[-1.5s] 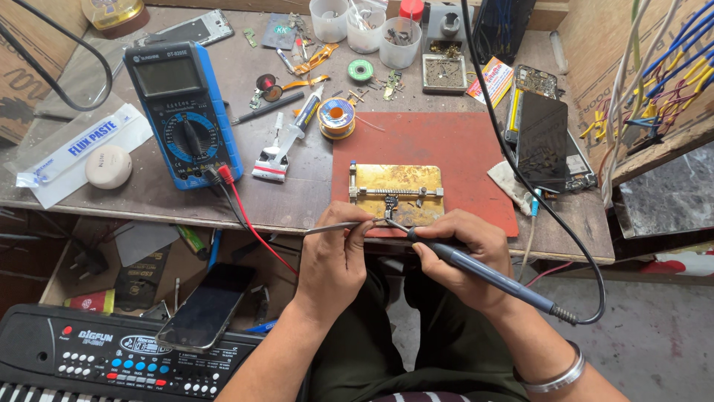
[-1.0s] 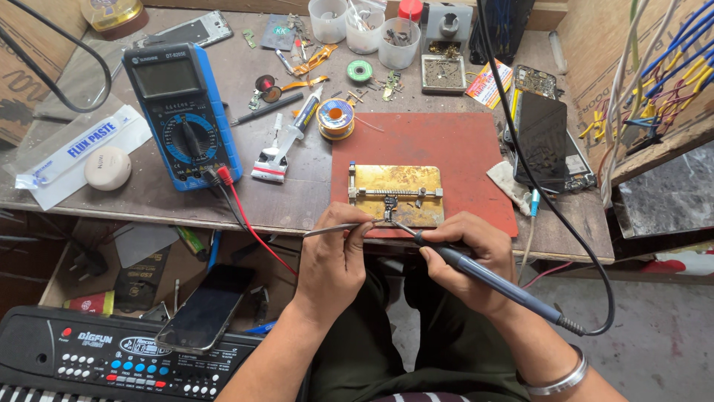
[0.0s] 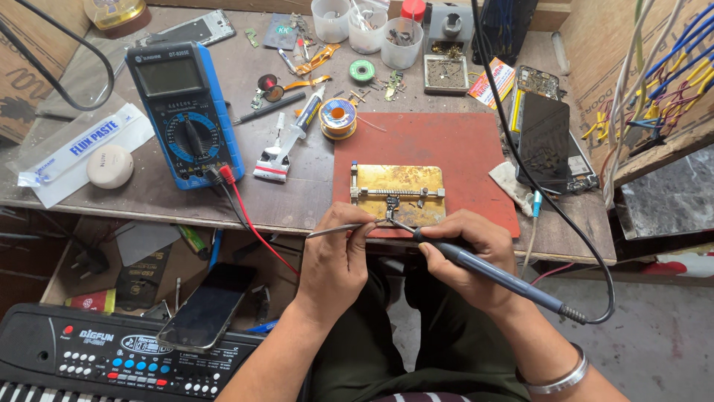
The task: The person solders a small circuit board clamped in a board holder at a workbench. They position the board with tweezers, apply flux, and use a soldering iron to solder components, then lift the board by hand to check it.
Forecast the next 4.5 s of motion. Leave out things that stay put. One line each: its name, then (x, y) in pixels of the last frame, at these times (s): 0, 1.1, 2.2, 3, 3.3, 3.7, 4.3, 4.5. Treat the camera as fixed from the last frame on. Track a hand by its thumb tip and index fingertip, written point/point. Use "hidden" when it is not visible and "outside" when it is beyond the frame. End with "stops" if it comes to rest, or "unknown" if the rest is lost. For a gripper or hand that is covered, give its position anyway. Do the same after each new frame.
blue-grey soldering iron: (486, 269) (490, 268) (488, 269) (493, 259) (495, 259) (504, 248) (488, 56) (477, 34)
metal tweezers: (346, 227) (347, 227) (347, 227) (346, 227) (341, 226) (325, 223) stops
left hand: (368, 222)/(365, 217) (369, 222)/(366, 217) (369, 222)/(366, 217) (370, 224)/(365, 217) (368, 223)/(365, 217) (356, 221)/(355, 217) stops
right hand: (426, 249)/(429, 234) (430, 248)/(432, 234) (430, 246)/(432, 232) (431, 236)/(435, 221) (434, 236)/(437, 220) (444, 228)/(449, 209) (454, 48)/(459, 31) (443, 29)/(452, 34)

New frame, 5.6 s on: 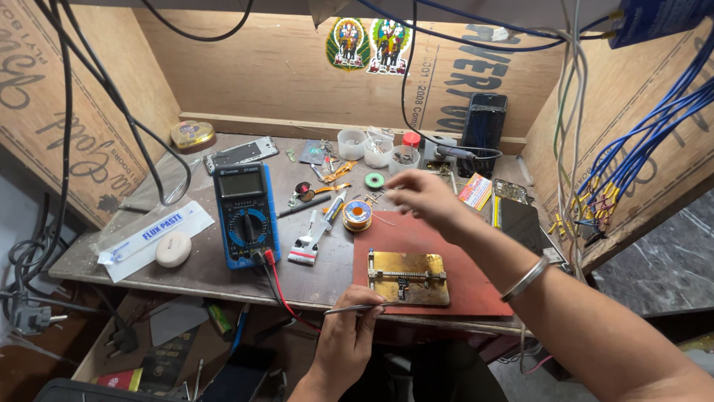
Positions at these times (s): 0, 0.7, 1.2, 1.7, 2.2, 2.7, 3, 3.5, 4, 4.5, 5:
metal tweezers: (358, 307) (354, 307) (349, 310) (399, 282) (408, 289) (377, 303) (366, 303) (377, 300) stops
flux syringe: (330, 214) (414, 225) (504, 236) (494, 268) (496, 264) (491, 278) (488, 279) (489, 279) (489, 282) (490, 288) (491, 290)
left hand: (379, 307)/(377, 300) (377, 306)/(374, 299) (368, 308)/(370, 308) (408, 305)/(410, 281) (421, 309)/(410, 297) (401, 317)/(390, 310) (386, 300)/(396, 299) (397, 295)/(404, 291) stops
right hand: (392, 196)/(390, 189) (332, 227)/(325, 215) (518, 231)/(490, 230) (513, 263)/(501, 246) (533, 260)/(511, 262) (570, 267)/(505, 290) (561, 263)/(503, 292) (562, 265)/(504, 293) (562, 271)/(503, 297) (564, 281)/(504, 299) (567, 284)/(506, 301)

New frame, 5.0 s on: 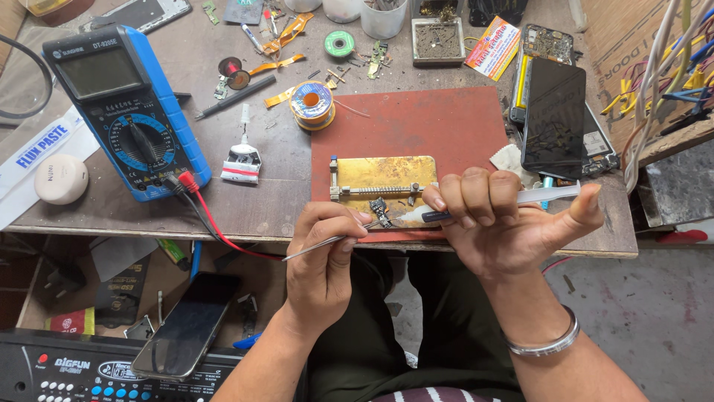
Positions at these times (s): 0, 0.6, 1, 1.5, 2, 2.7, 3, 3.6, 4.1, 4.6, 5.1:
blue-grey soldering iron: outside outside outside outside outside outside outside outside outside outside (491, 9)
metal tweezers: (325, 242) (323, 240) (302, 236) stops
flux syringe: (492, 203) (498, 197) (538, 137) (292, 98) (307, 88) (299, 88) (296, 100) (301, 98) stops
left hand: (354, 230)/(362, 229) (352, 229)/(360, 229) (333, 229)/(341, 229) (329, 235)/(337, 233) (333, 230)/(339, 227) (336, 229)/(342, 228) (336, 230)/(342, 227) (336, 232)/(340, 228) (334, 230)/(338, 223) stops
right hand: (609, 193)/(511, 220) (615, 180)/(519, 220) (540, 166)/(500, 161) (296, 94)/(262, 76) (308, 96)/(297, 87) (313, 94)/(287, 85) (305, 106)/(269, 99) (329, 87)/(315, 59) outside outside outside

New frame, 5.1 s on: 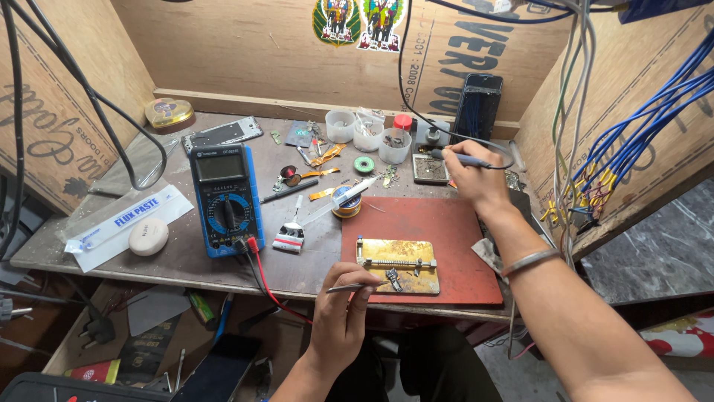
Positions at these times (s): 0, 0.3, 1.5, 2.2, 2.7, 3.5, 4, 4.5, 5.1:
blue-grey soldering iron: (466, 160) (484, 218) (457, 222) (497, 247) (503, 294) (490, 307) stops
right hand: (446, 150)/(449, 153) (448, 208)/(454, 202) (422, 218)/(419, 214) (460, 235)/(450, 227) (448, 296)/(448, 281) (436, 308)/(438, 293) stops

